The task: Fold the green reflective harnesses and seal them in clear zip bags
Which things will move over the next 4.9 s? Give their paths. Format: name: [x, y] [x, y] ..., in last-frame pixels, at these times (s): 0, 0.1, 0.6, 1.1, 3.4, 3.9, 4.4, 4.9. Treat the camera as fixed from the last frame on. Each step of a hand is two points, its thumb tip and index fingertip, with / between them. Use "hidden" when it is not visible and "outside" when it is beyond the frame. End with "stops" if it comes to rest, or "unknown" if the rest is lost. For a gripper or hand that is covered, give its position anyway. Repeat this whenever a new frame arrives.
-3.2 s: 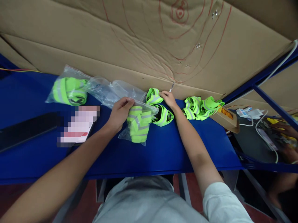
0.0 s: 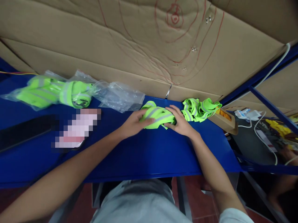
green reflective harness: [157, 116] [153, 118] [145, 118] [146, 119] [162, 158] [162, 153] [159, 159] [162, 152]
left hand: [155, 121]/[155, 117] [148, 112]/[152, 110] [142, 107]/[135, 102] [156, 126]/[157, 119] [129, 110]/[124, 101] [164, 125]/[162, 119] [162, 128]/[161, 125] [162, 117]/[165, 98]
right hand: [163, 125]/[165, 108] [164, 123]/[165, 109] [177, 112]/[177, 107] [166, 119]/[164, 115] [219, 125]/[224, 110] [177, 121]/[169, 106] [159, 135]/[159, 113] [179, 113]/[173, 117]

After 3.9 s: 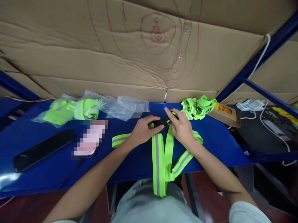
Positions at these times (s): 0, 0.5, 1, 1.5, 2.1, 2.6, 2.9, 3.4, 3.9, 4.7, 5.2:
green reflective harness: [164, 152] [161, 157] [161, 149] [162, 148] [163, 149] [163, 145] [163, 144] [162, 141] [159, 137] [158, 134] [156, 118]
left hand: [163, 126]/[161, 121] [161, 128]/[161, 126] [154, 118]/[159, 102] [168, 125]/[166, 116] [171, 136]/[172, 130] [171, 133]/[172, 126] [172, 136]/[170, 124] [172, 138]/[175, 134] [168, 140]/[171, 144] [164, 143]/[168, 142] [160, 134]/[164, 135]
right hand: [174, 121]/[164, 108] [160, 135]/[156, 116] [171, 113]/[167, 117] [166, 115]/[160, 117] [161, 114]/[160, 112] [163, 122]/[164, 100] [160, 121]/[158, 102] [159, 117]/[162, 120] [160, 128]/[155, 125] [155, 137]/[151, 127] [153, 109]/[155, 111]

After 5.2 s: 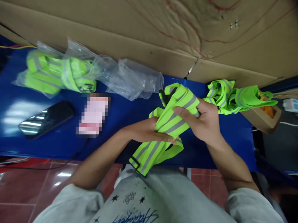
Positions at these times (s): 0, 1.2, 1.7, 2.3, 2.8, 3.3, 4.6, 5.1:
green reflective harness: [173, 119] [177, 116] [167, 123] [167, 130] [172, 118] [170, 117] [176, 113] [170, 109]
left hand: [174, 141]/[178, 139] [178, 141]/[177, 138] [175, 133]/[176, 130] [179, 141]/[181, 148] [174, 150]/[179, 141] unknown
right hand: [174, 108]/[174, 108] [177, 106]/[175, 101] [165, 111]/[159, 107] [169, 144]/[152, 119] [171, 122]/[165, 112] [171, 106]/[167, 103] [186, 92]/[191, 110] [170, 114]/[171, 105]

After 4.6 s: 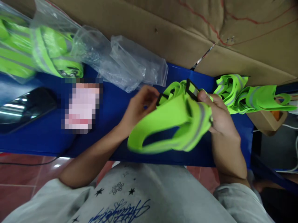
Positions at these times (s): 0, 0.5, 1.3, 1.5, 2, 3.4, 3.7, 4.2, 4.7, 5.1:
green reflective harness: [183, 115] [175, 109] [157, 105] [172, 108] [198, 102] [184, 113] [182, 112] [150, 111] [149, 117] [148, 130]
clear zip bag: [139, 63] [139, 63] [139, 63] [139, 63] [160, 89] [150, 112] [151, 112] [154, 113] [153, 119] [152, 126]
left hand: [162, 99]/[158, 98] [177, 133]/[177, 122] [156, 95]/[146, 88] [155, 96]/[162, 92] [165, 106]/[175, 78] [174, 122]/[191, 102] [176, 120]/[193, 93] [180, 123]/[207, 106] [182, 144]/[215, 116] [175, 117]/[174, 112]
right hand: [200, 91]/[199, 111] [176, 117]/[177, 104] [166, 106]/[165, 90] [165, 115]/[173, 97] [198, 102]/[200, 95] [181, 116]/[190, 101] [184, 110]/[187, 100] [176, 118]/[176, 118] [176, 139]/[168, 126] [168, 129]/[174, 128]

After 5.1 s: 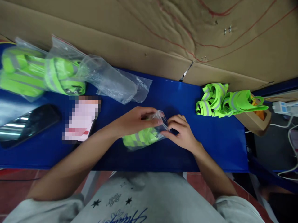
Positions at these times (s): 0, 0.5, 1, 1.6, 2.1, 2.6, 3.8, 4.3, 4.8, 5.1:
green reflective harness: [142, 136] [141, 130] [144, 130] [146, 130] [146, 130] [148, 131] [152, 140] [151, 143] [152, 145] [153, 146]
clear zip bag: [145, 132] [145, 125] [148, 124] [149, 124] [149, 125] [150, 126] [155, 136] [155, 139] [155, 141] [156, 142]
left hand: [165, 122]/[165, 118] [151, 107]/[151, 111] [148, 103]/[152, 107] [146, 102]/[151, 106] [147, 102]/[151, 106] [149, 104]/[155, 108] [161, 119]/[159, 122] [160, 119]/[166, 124] [163, 126]/[164, 129] [162, 128]/[164, 132]
right hand: [161, 134]/[167, 133] [166, 124]/[168, 119] [170, 123]/[174, 129] [170, 122]/[173, 126] [171, 121]/[175, 124] [170, 121]/[171, 124] [165, 125]/[165, 123] [164, 130]/[166, 128] [164, 129]/[167, 132] [163, 132]/[167, 135]

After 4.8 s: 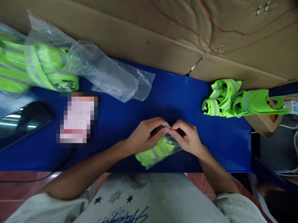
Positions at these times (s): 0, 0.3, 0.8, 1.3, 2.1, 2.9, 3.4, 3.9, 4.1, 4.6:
green reflective harness: [156, 151] [157, 152] [156, 152] [155, 153] [152, 129] outside outside stops
clear zip bag: [159, 147] [160, 148] [159, 148] [159, 149] [158, 124] outside outside stops
green reflective harness: [222, 98] [222, 98] [222, 98] [222, 98] [222, 98] [222, 100] [202, 107] [176, 109] [164, 112] [166, 121]
green reflective harness: [255, 103] [255, 103] [255, 103] [255, 103] [255, 103] [255, 103] [250, 137] [243, 126] [251, 129] [251, 129]
left hand: [168, 129]/[169, 132] [167, 132]/[168, 135] [167, 133]/[169, 133] [167, 133]/[168, 133] [148, 139]/[150, 106] outside [170, 136]/[173, 110] [147, 136]/[160, 133] [134, 138]/[146, 138] [151, 151]/[158, 148]
right hand: [168, 131]/[171, 134] [167, 135]/[172, 138] [170, 135]/[172, 136] [171, 135]/[171, 135] [191, 114]/[183, 116] [219, 108]/[219, 102] [186, 136]/[181, 121] [198, 116]/[199, 103] [208, 117]/[206, 104] [180, 124]/[174, 116]

